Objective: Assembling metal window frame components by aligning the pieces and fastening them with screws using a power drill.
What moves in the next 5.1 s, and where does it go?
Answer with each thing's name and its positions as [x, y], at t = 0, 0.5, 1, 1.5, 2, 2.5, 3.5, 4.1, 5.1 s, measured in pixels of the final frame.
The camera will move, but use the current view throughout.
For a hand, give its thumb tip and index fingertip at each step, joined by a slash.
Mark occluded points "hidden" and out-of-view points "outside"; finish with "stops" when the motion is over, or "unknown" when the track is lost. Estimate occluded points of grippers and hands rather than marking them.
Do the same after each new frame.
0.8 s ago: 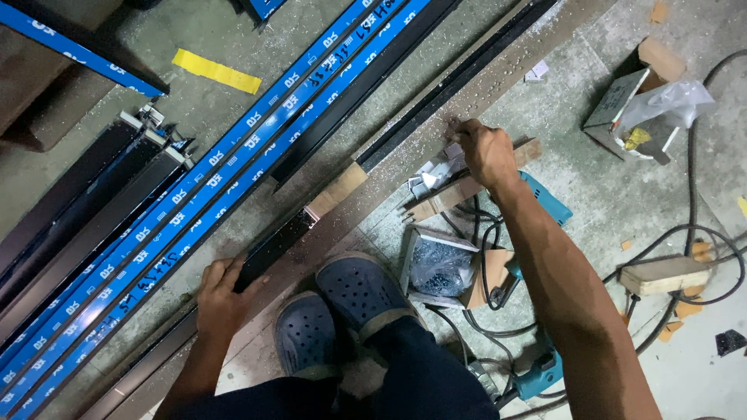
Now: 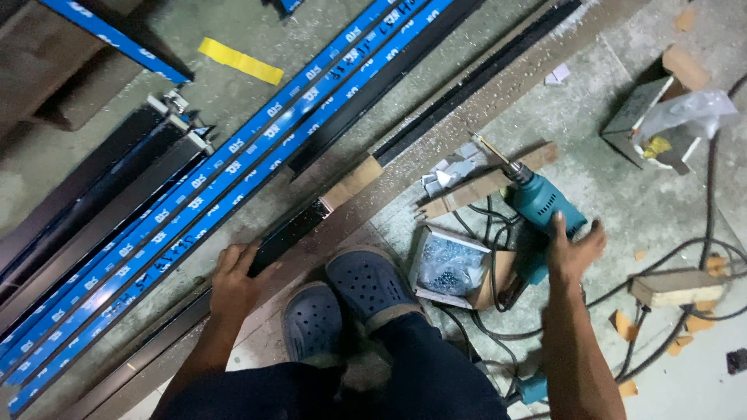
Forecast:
teal power drill with drill bit: [545, 207] [552, 205] [543, 228] [362, 287] [335, 291] [322, 289] [270, 263] [280, 264] [285, 263]
left hand: [276, 260]/[259, 243] [280, 269]/[260, 240] [283, 263]/[266, 237] [287, 263]/[270, 234] [288, 264]/[271, 235] [289, 263]/[271, 236] [290, 259]/[270, 233] [290, 260]/[271, 232] [281, 256]/[260, 230]
right hand: [559, 216]/[596, 221] [556, 236]/[563, 225] [573, 270]/[580, 230] [433, 310]/[455, 238] [413, 310]/[424, 239] [403, 304]/[406, 232] [346, 261]/[316, 200] [358, 265]/[322, 200] [352, 266]/[332, 205]

